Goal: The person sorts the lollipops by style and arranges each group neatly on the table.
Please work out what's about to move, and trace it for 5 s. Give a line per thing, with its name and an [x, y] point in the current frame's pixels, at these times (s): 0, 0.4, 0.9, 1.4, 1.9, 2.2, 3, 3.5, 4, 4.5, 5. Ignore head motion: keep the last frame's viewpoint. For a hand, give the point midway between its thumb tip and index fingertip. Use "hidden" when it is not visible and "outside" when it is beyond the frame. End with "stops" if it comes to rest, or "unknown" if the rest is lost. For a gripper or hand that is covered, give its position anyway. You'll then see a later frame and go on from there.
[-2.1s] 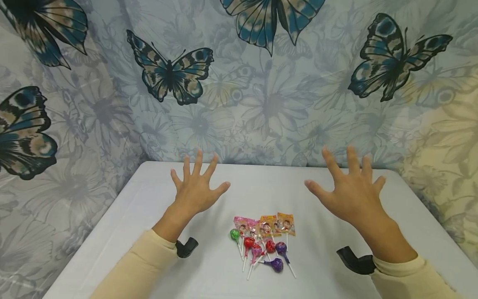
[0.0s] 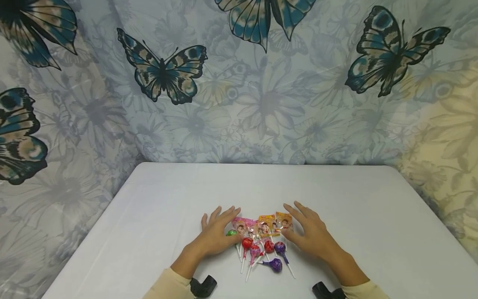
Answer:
flat lollipop in pink wrapper: [240, 226] [240, 226] [241, 227] [240, 227] [237, 225] [236, 223] [232, 216] [232, 204] [228, 187] [225, 179] [227, 181]
left hand: [248, 224] [249, 226] [250, 229] [251, 227] [248, 221] [247, 219] [240, 213] [240, 201] [235, 183] [232, 175] [233, 177]

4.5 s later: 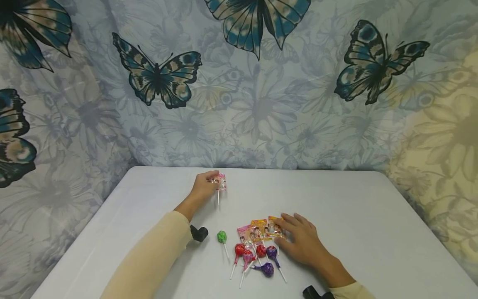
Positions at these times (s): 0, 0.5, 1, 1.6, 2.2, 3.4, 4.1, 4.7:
flat lollipop in orange wrapper: [275, 227] [275, 227] [275, 227] [275, 227] [276, 230] [273, 230] [278, 224] [273, 200]
right hand: [281, 230] [282, 231] [282, 231] [282, 231] [285, 227] [283, 233] [287, 228] [282, 204]

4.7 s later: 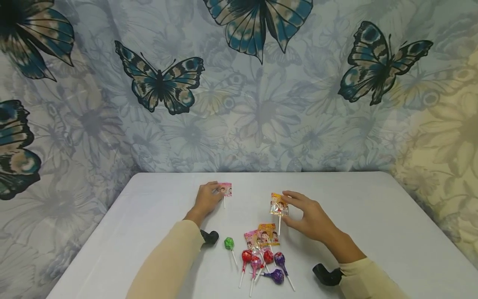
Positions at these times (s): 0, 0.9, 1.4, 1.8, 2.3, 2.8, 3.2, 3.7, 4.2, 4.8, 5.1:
flat lollipop in orange wrapper: [279, 204] [250, 183] [246, 189] stops
right hand: [289, 208] [257, 185] [253, 190] [253, 193] [252, 192] [252, 191] [259, 189] [265, 187] [272, 199] [278, 217] [279, 221]

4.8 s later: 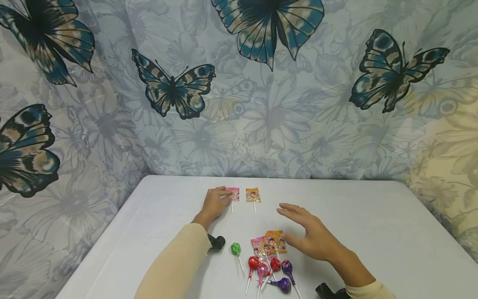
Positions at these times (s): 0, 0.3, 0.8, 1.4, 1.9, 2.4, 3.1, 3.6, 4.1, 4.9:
flat lollipop in orange wrapper: [276, 242] [276, 242] [276, 242] [276, 242] [276, 243] [276, 243] [277, 240] [278, 241] [281, 232] [282, 201]
right hand: [286, 223] [287, 228] [288, 241] [284, 245] [281, 245] [280, 247] [281, 243] [284, 236] [290, 227] [290, 195]

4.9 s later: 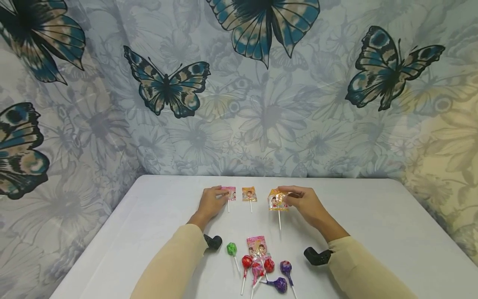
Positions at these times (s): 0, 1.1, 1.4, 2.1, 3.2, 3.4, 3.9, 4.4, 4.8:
flat lollipop in orange wrapper: [279, 200] [270, 192] stops
right hand: [287, 194] [279, 187] [279, 188] [284, 190] [287, 193] [286, 201] [277, 221] [271, 234] [270, 241]

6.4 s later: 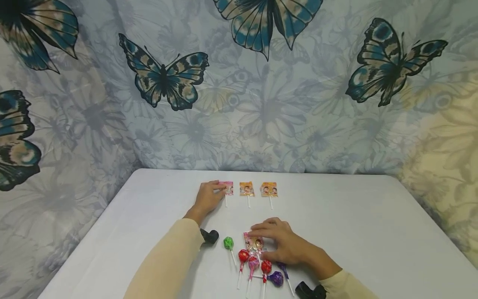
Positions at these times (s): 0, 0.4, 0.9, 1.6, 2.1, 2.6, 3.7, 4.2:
flat lollipop in pink wrapper: [254, 243] [256, 242] [256, 239] [258, 233] [261, 227] [271, 214] [289, 187] [288, 190]
right hand: [258, 247] [263, 247] [264, 245] [266, 236] [268, 231] [279, 219] [297, 188] [296, 191]

